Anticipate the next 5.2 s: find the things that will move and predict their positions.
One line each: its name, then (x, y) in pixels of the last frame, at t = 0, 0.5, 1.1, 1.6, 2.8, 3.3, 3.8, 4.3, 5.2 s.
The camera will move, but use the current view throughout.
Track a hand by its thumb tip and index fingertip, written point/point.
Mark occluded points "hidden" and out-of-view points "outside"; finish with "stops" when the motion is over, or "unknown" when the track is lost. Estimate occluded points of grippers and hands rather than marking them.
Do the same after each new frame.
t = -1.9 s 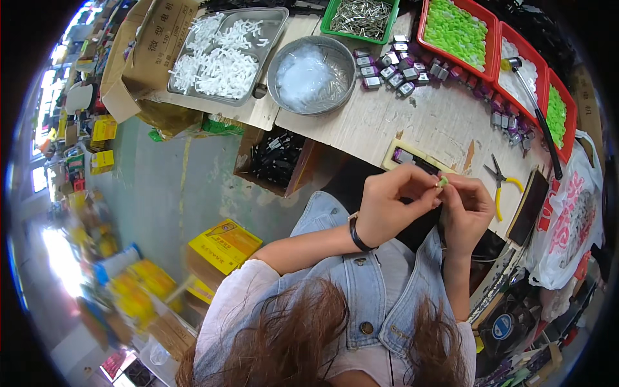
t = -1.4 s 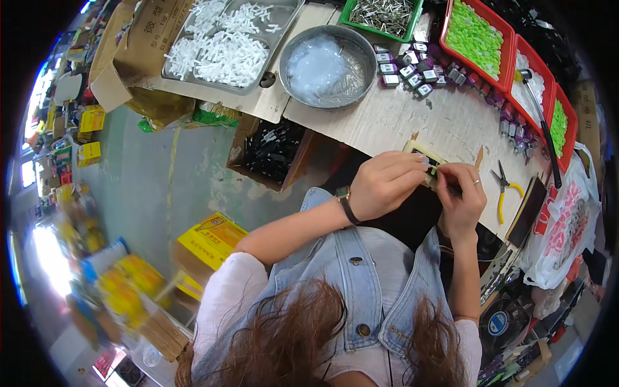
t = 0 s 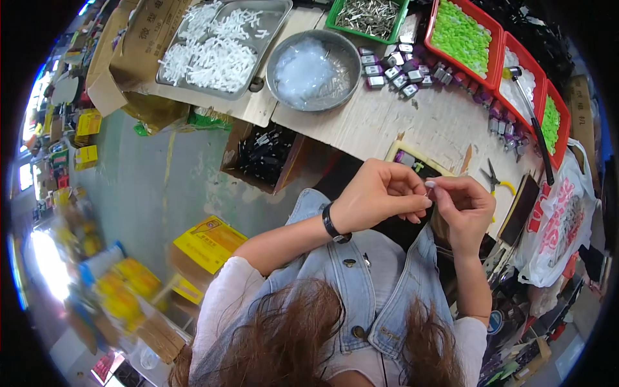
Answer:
small white gear: (430, 184) (422, 203) (425, 176) hidden hidden hidden hidden hidden hidden
small pale green gear: hidden hidden hidden hidden hidden (444, 204) (446, 204) (425, 220) (429, 188)
left hand: (424, 204)/(422, 200) (416, 214)/(412, 213) (418, 193)/(419, 185) (413, 188)/(414, 181) (401, 193)/(403, 181) (434, 215)/(436, 207) (435, 214)/(437, 206) (416, 223)/(426, 210) (397, 192)/(423, 169)
right hand: (436, 190)/(436, 182) (428, 208)/(430, 201) (431, 178)/(433, 172) (427, 182)/(429, 171) (548, 125)/(550, 123) (447, 199)/(448, 189) (446, 205)/(450, 197) (425, 221)/(428, 210) (436, 179)/(438, 166)

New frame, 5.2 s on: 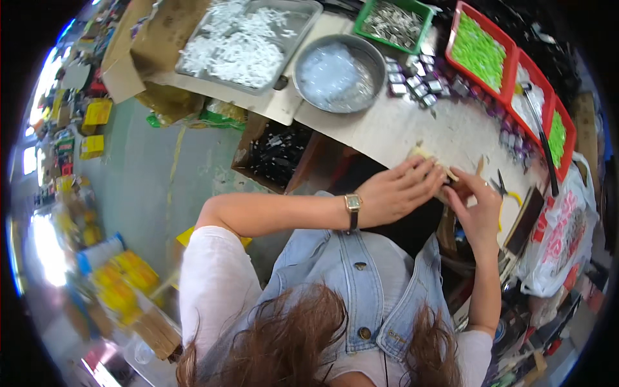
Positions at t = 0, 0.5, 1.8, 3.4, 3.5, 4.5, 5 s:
small pale green gear: (445, 194) (446, 179) (446, 180) (446, 180) (446, 180) hidden hidden
white plastic lever: hidden hidden (279, 35) (451, 165) (453, 168) (456, 189) (463, 194)
left hand: (413, 198)/(439, 176) (409, 196)/(439, 177) (274, 34)/(279, 28) (432, 157)/(432, 148) (433, 160)/(433, 152) (437, 191)/(448, 183) (437, 196)/(448, 186)
right hand: (450, 187)/(453, 174) (449, 186)/(456, 182) (575, 229)/(576, 225) (461, 187)/(468, 174) (460, 189)/(467, 177) (457, 198)/(462, 190) (555, 70)/(557, 61)

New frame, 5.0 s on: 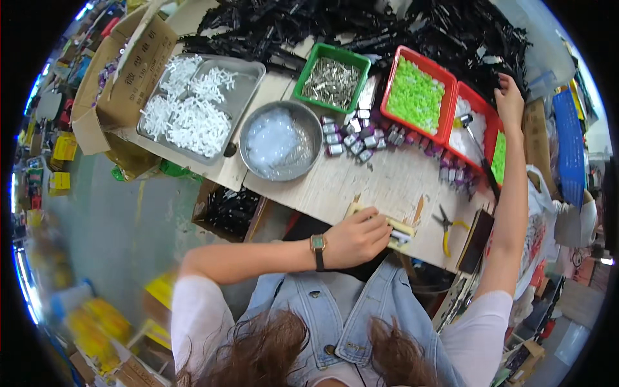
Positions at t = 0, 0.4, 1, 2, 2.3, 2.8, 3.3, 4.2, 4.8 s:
small mallet with yellow tip and black handle: (483, 158) (483, 158) (483, 158) (483, 158) (485, 156) (457, 266) (414, 260) (481, 159) (481, 159)
yellow-handled pliers: (448, 225) (448, 225) (448, 225) (448, 225) (448, 225) (448, 225) (448, 225) (448, 225) (461, 224)
black plastic housing with motor: (393, 233) (393, 233) (393, 233) (393, 233) (393, 233) (393, 233) (393, 233) (373, 226) (338, 222)
black plastic housing cover: hidden hidden (437, 206) (378, 228) (380, 228) (384, 222) (384, 222) (375, 218) (340, 218)
white plastic lever: (399, 236) (399, 236) (399, 236) hidden hidden hidden hidden hidden (342, 219)
left hand: (377, 241)/(385, 231) (382, 241)/(397, 226) (404, 213)/(418, 188) (362, 232)/(377, 216) (365, 233)/(383, 210) (363, 232)/(384, 211) (366, 235)/(380, 212) (412, 235)/(421, 220) (337, 228)/(346, 221)
right hand: (493, 86)/(496, 75) (485, 74)/(481, 61) (420, 199)/(420, 184) (420, 224)/(430, 203) (491, 176)/(500, 162) (430, 279)/(429, 281) (418, 279)/(416, 285) (458, 198)/(467, 177) (455, 222)/(446, 221)

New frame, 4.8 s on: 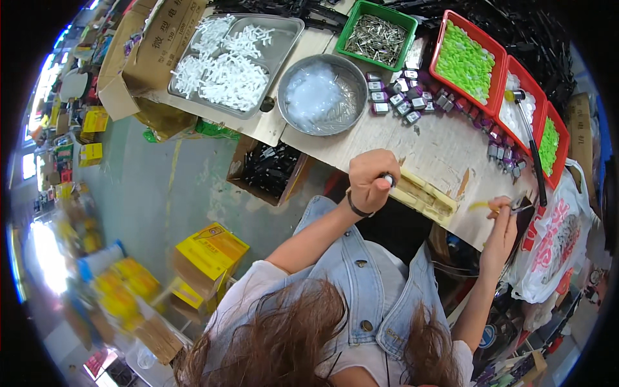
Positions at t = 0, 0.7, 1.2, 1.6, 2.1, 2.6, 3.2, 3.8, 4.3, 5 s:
yellow-handled pliers: (507, 209) (411, 183) (350, 175) (425, 160) (488, 198) (486, 205) stops
black plastic housing with motor: (386, 180) (352, 193) (292, 205) hidden hidden hidden hidden hidden hidden hidden
black plastic housing cover: (386, 178) (379, 167) (323, 185) hidden hidden hidden hidden hidden hidden hidden
black plastic housing shell: hidden hidden hidden hidden hidden (404, 69) (423, 195) stops
small purple and silver motor: hidden hidden hidden hidden hidden (504, 161) (460, 153) (414, 181) (405, 184) (405, 184)
white plastic lever: (389, 180) (395, 172) (337, 173) hidden hidden hidden hidden hidden hidden hidden
left hand: (384, 187)/(391, 183) (382, 178)/(381, 158) (317, 179)/(332, 181) (262, 176)/(256, 152) outside (396, 65)/(412, 62) (404, 161)/(406, 147) (391, 34)/(387, 33) (390, 45)/(388, 34) (390, 36)/(388, 31)
right hand: (501, 206)/(492, 203) (418, 185)/(421, 174) (359, 176)/(359, 170) (420, 171)/(422, 155) (485, 200)/(497, 185) (497, 157)/(504, 150) (461, 165)/(466, 150) (418, 189)/(423, 176) (408, 194)/(410, 180) (467, 76)/(461, 65)

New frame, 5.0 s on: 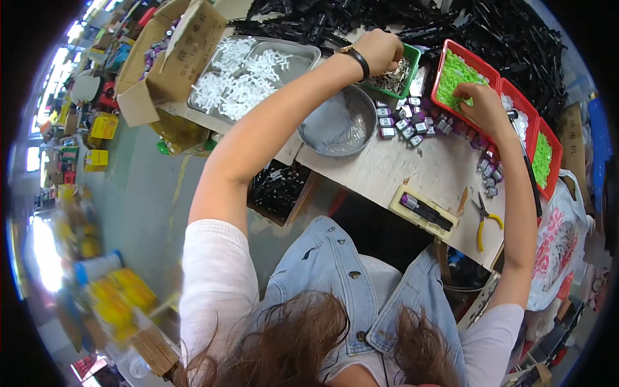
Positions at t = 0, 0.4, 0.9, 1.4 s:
small green gear: hidden (475, 100) (445, 207) (437, 214)
small metal pins: hidden (400, 61) (439, 217) (431, 221)
left hand: (395, 65)/(394, 61) (410, 67)/(407, 65) (435, 218)/(435, 218) (428, 226)/(426, 223)
right hand: (465, 101)/(459, 91) (477, 106)/(475, 98) (448, 213)/(449, 202) (441, 219)/(443, 210)

